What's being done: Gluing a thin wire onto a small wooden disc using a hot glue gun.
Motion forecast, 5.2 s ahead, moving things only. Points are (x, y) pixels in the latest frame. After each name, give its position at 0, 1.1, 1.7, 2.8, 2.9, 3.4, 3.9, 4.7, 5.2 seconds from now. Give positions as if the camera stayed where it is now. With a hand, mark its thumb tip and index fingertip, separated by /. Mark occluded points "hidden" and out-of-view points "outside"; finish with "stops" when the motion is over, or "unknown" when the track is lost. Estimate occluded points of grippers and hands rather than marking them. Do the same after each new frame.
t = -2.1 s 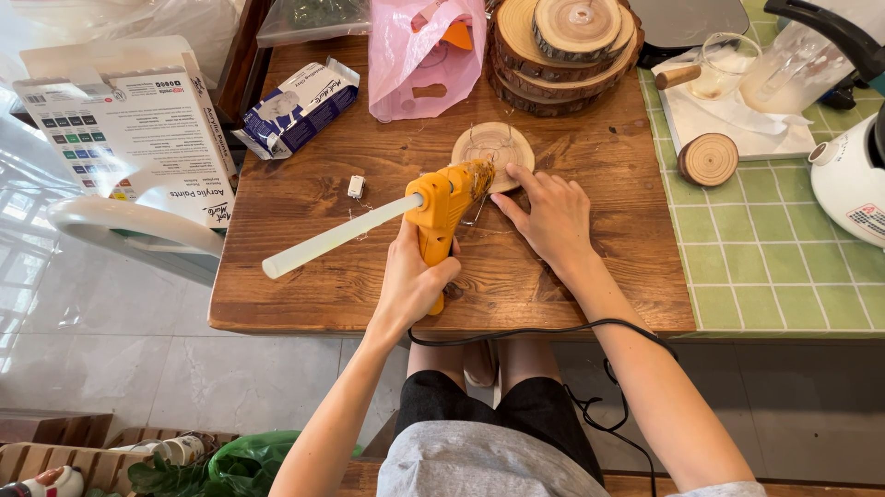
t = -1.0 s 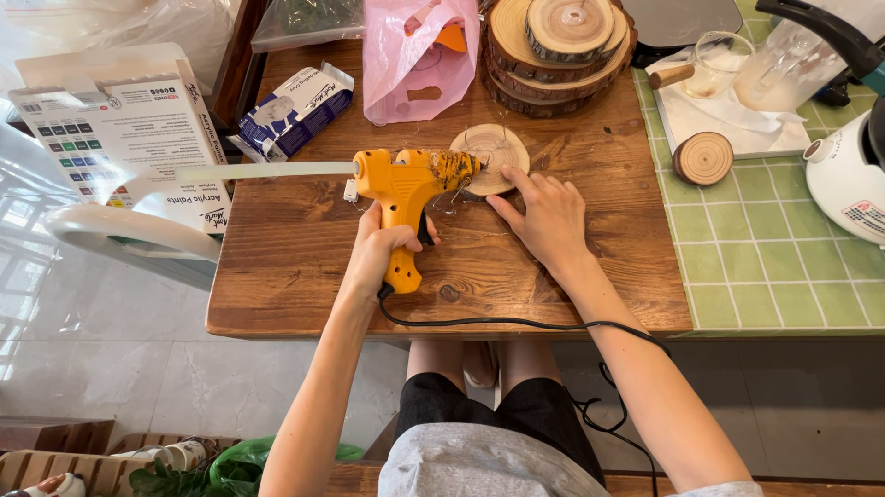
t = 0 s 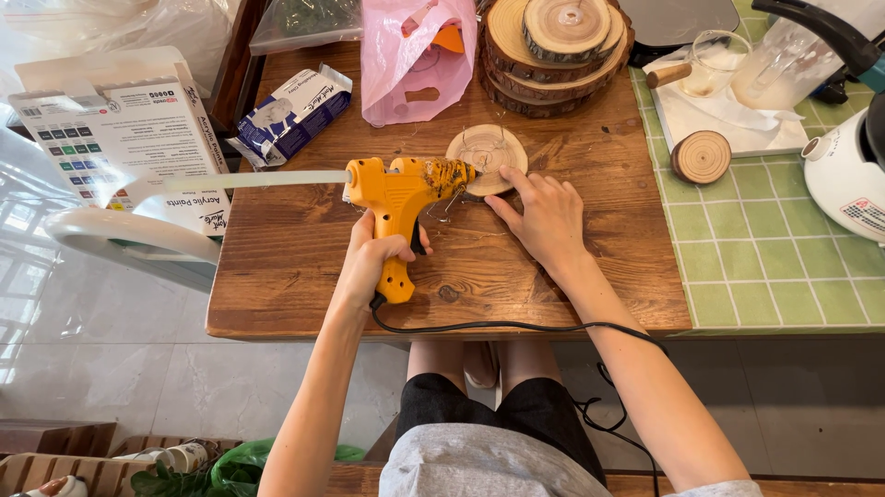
yellow hot glue gun: (397, 196) (410, 198) (408, 195) (639, 194) (643, 204) stops
left hand: (404, 251)/(410, 217) (418, 250)/(417, 216) (422, 255)/(414, 216) (659, 233)/(682, 157) (668, 229)/(681, 159) (711, 304)/(729, 266) (500, 166)/(497, 155) (497, 162)/(490, 161) (495, 160)/(491, 161)

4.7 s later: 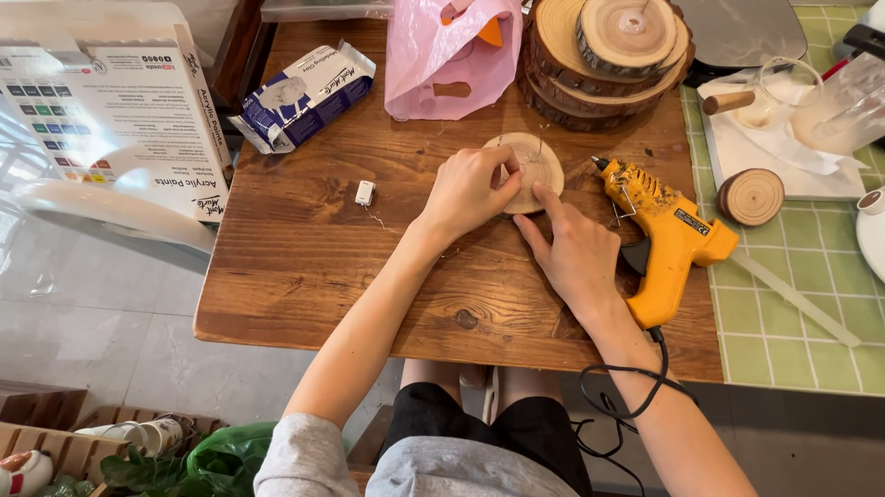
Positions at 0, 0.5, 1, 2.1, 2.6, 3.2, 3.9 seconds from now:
left hand: (520, 174)/(511, 171) (518, 172)/(512, 171) (518, 171)/(512, 170) (518, 175)/(511, 174) (518, 176)/(512, 174) (509, 186)/(484, 122) (486, 229)/(486, 110)
right hand: (519, 221)/(538, 188) (520, 220)/(539, 189) (519, 219)/(540, 188) (520, 219)/(539, 188) (520, 221)/(540, 189) (516, 222)/(537, 191) (517, 229)/(517, 201)

